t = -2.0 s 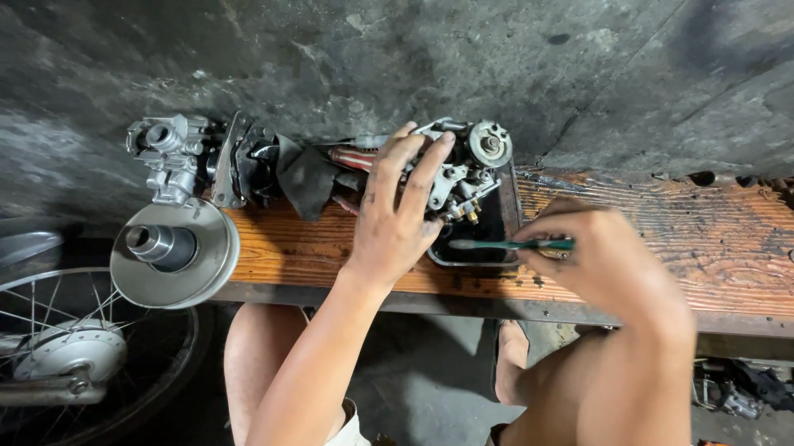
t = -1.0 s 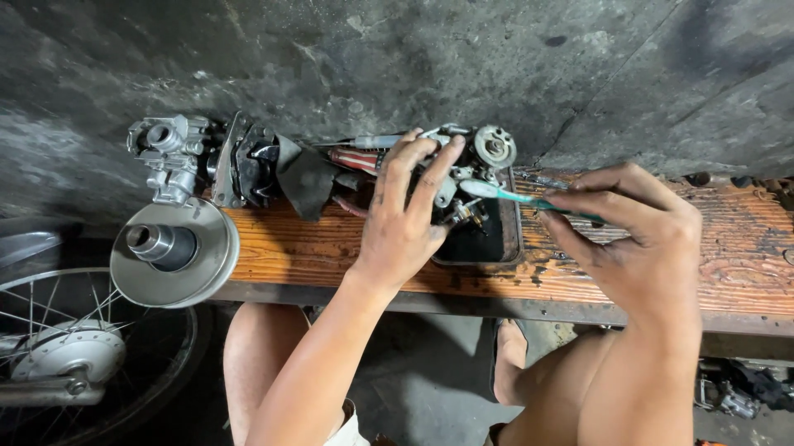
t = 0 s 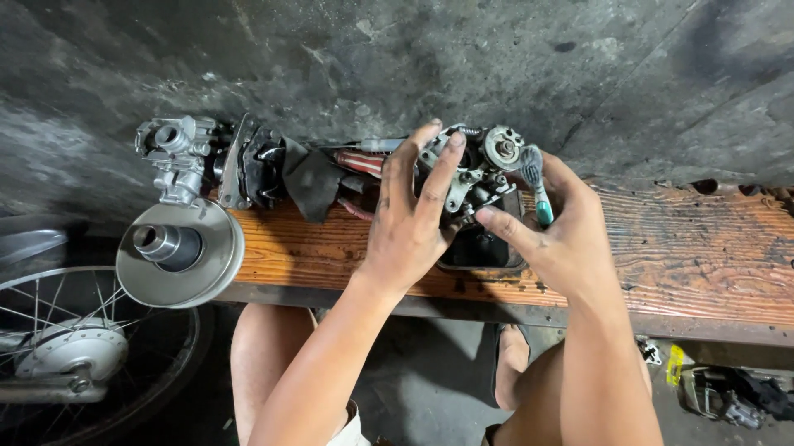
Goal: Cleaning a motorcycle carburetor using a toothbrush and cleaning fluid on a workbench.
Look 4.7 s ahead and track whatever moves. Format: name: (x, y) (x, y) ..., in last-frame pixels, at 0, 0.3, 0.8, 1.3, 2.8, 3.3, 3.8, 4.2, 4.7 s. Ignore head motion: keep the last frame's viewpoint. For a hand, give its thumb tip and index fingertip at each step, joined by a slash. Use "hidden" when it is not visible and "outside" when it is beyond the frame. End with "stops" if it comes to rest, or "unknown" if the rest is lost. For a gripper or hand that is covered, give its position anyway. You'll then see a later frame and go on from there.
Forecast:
metal carburetor body with throttle pulley: (469, 173) (469, 168) (481, 172) (474, 204) (448, 172) (447, 174) (449, 172) (441, 170) (435, 162)
green and white toothbrush: (541, 201) (529, 195) (561, 180) (556, 204) (513, 253) (572, 221) (530, 221) (545, 215) (546, 250)
left hand: (467, 188)/(456, 146) (450, 182)/(461, 142) (482, 232)/(434, 109) (462, 257)/(450, 159) (464, 203)/(412, 153) (468, 202)/(412, 155) (470, 199)/(412, 154) (470, 202)/(406, 154) (460, 196)/(414, 144)
right hand: (481, 210)/(506, 154) (456, 215)/(490, 152) (489, 209)/(510, 142) (503, 246)/(499, 170) (528, 258)/(520, 250) (585, 237)/(581, 221) (544, 238)/(537, 215) (555, 232)/(552, 211) (559, 263)/(558, 257)

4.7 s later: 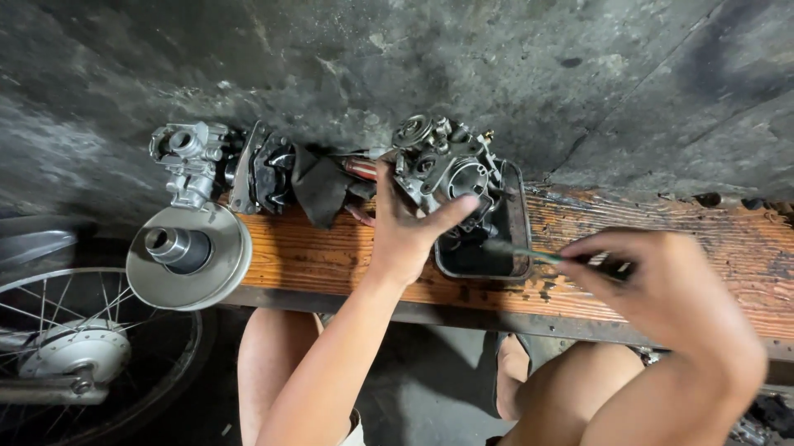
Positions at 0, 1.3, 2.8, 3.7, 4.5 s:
metal carburetor body with throttle pulley: (444, 168) (447, 162) (441, 150) (435, 151) (433, 153)
green and white toothbrush: (552, 258) (516, 231) (549, 248) (524, 219) (516, 219)
left hand: (469, 202)/(424, 151) (430, 184)/(395, 143) (412, 175)/(403, 149) (419, 167)/(405, 137) (427, 170)/(398, 141)
right hand: (566, 270)/(564, 264) (529, 246)/(521, 229) (565, 262)/(550, 245) (541, 232)/(533, 217) (528, 234)/(528, 213)

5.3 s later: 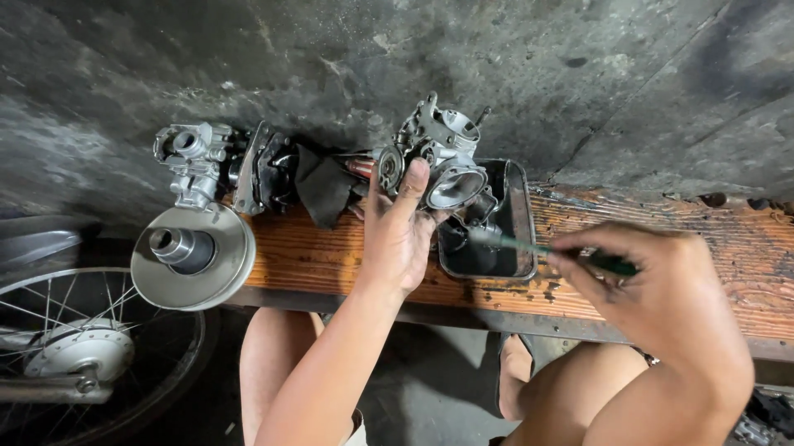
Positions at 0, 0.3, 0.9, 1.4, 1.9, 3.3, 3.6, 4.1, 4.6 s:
metal carburetor body with throttle pulley: (434, 156) (436, 156) (444, 165) (458, 160) (463, 164) (438, 160) (439, 160) (441, 162) (450, 165)
green and white toothbrush: (551, 251) (518, 262) (538, 227) (551, 226) (546, 241) (522, 227) (531, 218) (527, 217) (530, 237)
left hand: (418, 169)/(405, 143) (414, 167)/(416, 142) (465, 204)/(420, 157) (478, 197)/(423, 134) (486, 195)/(434, 147) (471, 178)/(408, 137) (470, 178)/(410, 136) (474, 178)/(414, 143) (478, 186)/(417, 144)
right hand: (558, 261)/(557, 248) (533, 268)/(526, 261) (543, 239)/(544, 225) (561, 234)/(560, 222) (551, 251)/(547, 238) (535, 235)/(526, 226) (538, 228)/(539, 222) (538, 230)/(531, 219) (525, 258)/(527, 233)

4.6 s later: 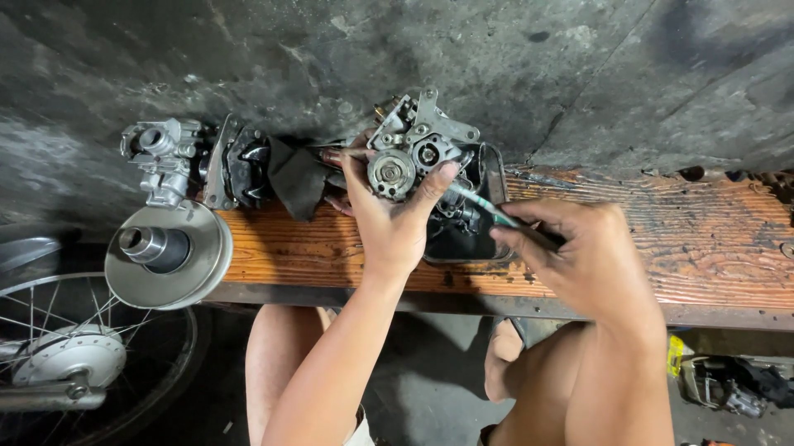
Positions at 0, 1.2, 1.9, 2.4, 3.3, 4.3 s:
metal carburetor body with throttle pulley: (417, 147) (447, 161) (447, 163) (452, 167) (453, 168) (446, 166)
green and white toothbrush: (504, 218) (512, 244) (536, 183) (506, 207) (529, 190) (549, 182)
left hand: (445, 167)/(384, 129) (477, 202)/(410, 163) (477, 193)/(422, 152) (480, 203)/(428, 166) (482, 203)/(432, 165) (478, 201)/(415, 140)
right hand: (500, 239)/(501, 214) (523, 260)/(508, 243) (537, 192)/(539, 172) (511, 219)/(509, 198) (530, 200)/(533, 182) (546, 188)/(549, 173)

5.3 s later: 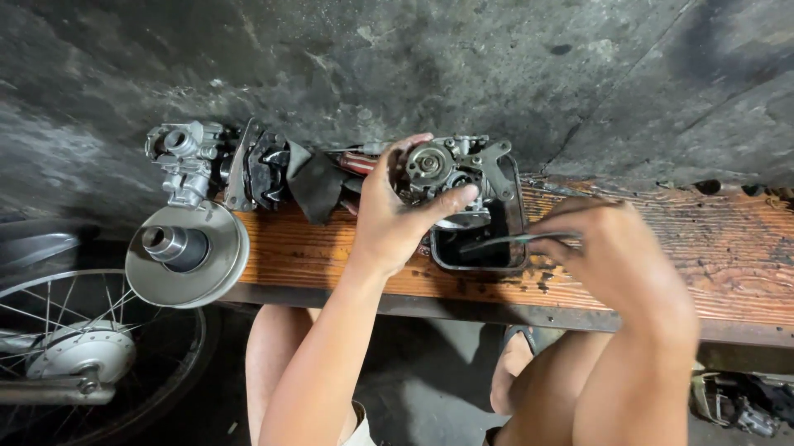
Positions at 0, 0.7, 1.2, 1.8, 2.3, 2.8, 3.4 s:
metal carburetor body with throttle pulley: (449, 178) (491, 188) (483, 175) (379, 189) (309, 233) stops
green and white toothbrush: (519, 238) (516, 227) (513, 217) stops
left hand: (469, 193)/(432, 144) (509, 225)/(480, 154) (490, 217)/(462, 135) (379, 240)/(354, 157) (311, 284)/(292, 210) (319, 274)/(299, 201) (303, 186)/(308, 187)
right hand: (533, 245)/(531, 231) (514, 192)/(522, 149) (503, 197)/(525, 146) (395, 221)/(414, 161) (324, 269)/(316, 201) (327, 257)/(314, 197) (390, 250)/(344, 185)

